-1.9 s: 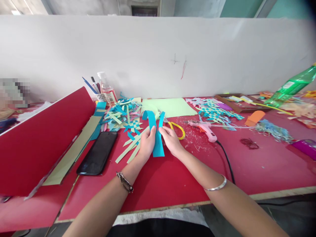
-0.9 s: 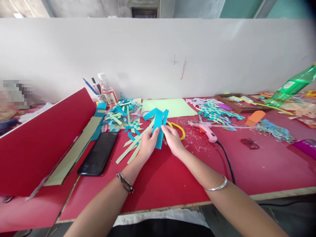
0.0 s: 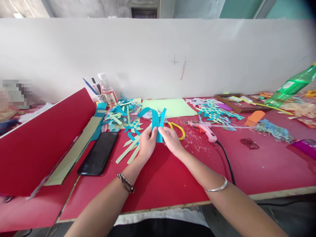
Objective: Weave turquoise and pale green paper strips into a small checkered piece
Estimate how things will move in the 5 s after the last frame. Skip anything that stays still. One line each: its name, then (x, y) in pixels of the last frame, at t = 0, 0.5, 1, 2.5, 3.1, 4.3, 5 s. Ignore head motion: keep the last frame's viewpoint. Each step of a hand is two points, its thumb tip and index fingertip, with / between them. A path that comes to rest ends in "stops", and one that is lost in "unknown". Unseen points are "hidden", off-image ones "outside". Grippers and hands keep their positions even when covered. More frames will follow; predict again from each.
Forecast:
wide turquoise paper strip: (155, 118) (152, 117) (152, 117) (153, 119) (155, 118) (153, 108) (179, 181)
narrow turquoise paper strip: (162, 118) (160, 117) (160, 118) (160, 119) (161, 118) (146, 140) (150, 133)
left hand: (157, 128)/(157, 137) (155, 127)/(156, 135) (156, 126)/(158, 133) (158, 129)/(155, 137) (158, 129)/(157, 137) (152, 121)/(152, 131) (156, 173)/(165, 156)
right hand: (159, 127)/(162, 136) (158, 129)/(160, 138) (159, 128)/(160, 138) (159, 130)/(161, 137) (160, 130)/(163, 136) (147, 150)/(155, 156) (187, 190)/(180, 171)

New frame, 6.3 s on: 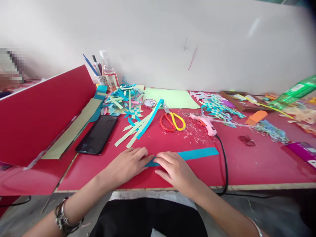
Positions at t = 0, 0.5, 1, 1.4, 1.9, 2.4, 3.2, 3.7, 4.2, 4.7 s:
wide turquoise paper strip: (181, 156) (152, 159) (153, 160) (153, 159) (152, 160) (153, 159) (167, 157) (170, 157) stops
left hand: (148, 164)/(152, 158) (144, 163)/(141, 165) (143, 161)/(141, 162) (142, 160)/(139, 162) (140, 159)/(138, 162) (146, 172)/(151, 165) (165, 193)/(158, 162) (167, 194)/(162, 159) (172, 195)/(163, 162) (175, 192)/(167, 158)
right hand: (158, 170)/(155, 163) (156, 161)/(154, 162) (156, 158)/(158, 160) (156, 158)/(159, 160) (156, 156)/(160, 159) (155, 157)/(159, 159) (171, 155)/(174, 158) (175, 154)/(179, 157) stops

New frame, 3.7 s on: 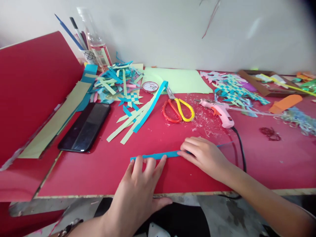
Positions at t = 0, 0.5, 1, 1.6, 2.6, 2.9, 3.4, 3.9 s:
wide turquoise paper strip: (174, 154) (174, 153) (175, 153) (178, 152) (180, 152) (180, 152) (179, 151) (175, 153)
left hand: (168, 198)/(164, 157) (175, 202)/(164, 160) (178, 197)/(170, 157) (175, 195)/(169, 155) (169, 192)/(170, 154) (168, 191)/(171, 154) (168, 189)/(171, 155) (172, 193)/(171, 155)
right hand: (179, 151)/(185, 154) (179, 152)/(183, 154) (180, 150)/(184, 152) (186, 151)/(191, 151) (204, 146)/(209, 150) (215, 145)/(219, 148) (226, 143)/(229, 147) (189, 178)/(182, 150)

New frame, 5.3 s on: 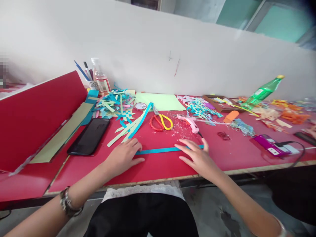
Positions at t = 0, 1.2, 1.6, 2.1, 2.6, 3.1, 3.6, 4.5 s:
wide turquoise paper strip: (162, 150) (154, 154) (149, 150) (149, 151) (145, 149) (151, 152) (154, 156) (100, 157)
left hand: (142, 158)/(140, 154) (147, 155)/(141, 163) (128, 153)/(122, 160) (139, 150)/(138, 154) (128, 146)/(125, 151) (145, 155)/(144, 152) (136, 159)/(130, 171) (140, 157)/(140, 161)
right hand: (181, 155)/(176, 147) (164, 152)/(162, 156) (190, 139)/(189, 143) (155, 148)/(156, 152) (158, 147)/(159, 153) (158, 151)/(157, 154) (167, 153)/(166, 158) (151, 159)/(154, 165)

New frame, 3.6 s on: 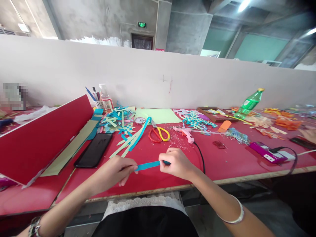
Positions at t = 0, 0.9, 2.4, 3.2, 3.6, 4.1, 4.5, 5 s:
wide turquoise paper strip: (152, 165) (105, 165) (136, 152) (144, 145) (144, 136) (157, 156) (157, 160) (145, 162)
left hand: (136, 167)/(130, 179) (139, 166)/(140, 169) (131, 152)/(123, 162) (119, 141)/(116, 146) (137, 125)/(142, 123) (158, 141)/(157, 151) (155, 140)/(152, 150) (148, 134)/(149, 142)
right hand: (164, 162)/(163, 167) (149, 167)/(153, 173) (188, 150)/(187, 154) (169, 143)/(171, 150) (154, 142)/(155, 151) (150, 125)/(153, 127) (151, 127)/(152, 131) (150, 130)/(151, 136)

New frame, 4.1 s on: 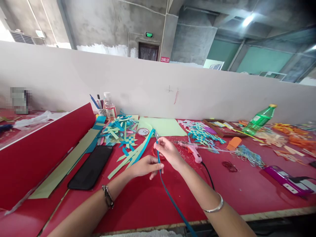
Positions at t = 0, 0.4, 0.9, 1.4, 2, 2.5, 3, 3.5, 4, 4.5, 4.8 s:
wide turquoise paper strip: (163, 182) (162, 186) (149, 186) (138, 190) (141, 189) (143, 188) (147, 188) (146, 188) (143, 185) (146, 184) (149, 181)
left hand: (164, 164)/(162, 174) (160, 160)/(157, 172) (153, 152)/(154, 160) (151, 148)/(151, 158) (152, 149)/(151, 159) (153, 149)/(150, 160) (151, 148)/(150, 160) (151, 149)/(152, 159) (153, 150)/(156, 161) (150, 148)/(150, 158) (154, 150)/(154, 161)
right hand: (156, 144)/(159, 145) (156, 144)/(157, 148) (155, 147)/(156, 154) (151, 151)/(152, 160) (152, 149)/(154, 158) (154, 148)/(156, 156) (152, 150)/(154, 156) (152, 150)/(155, 157) (152, 149)/(154, 157) (153, 150)/(155, 157) (155, 146)/(157, 156)

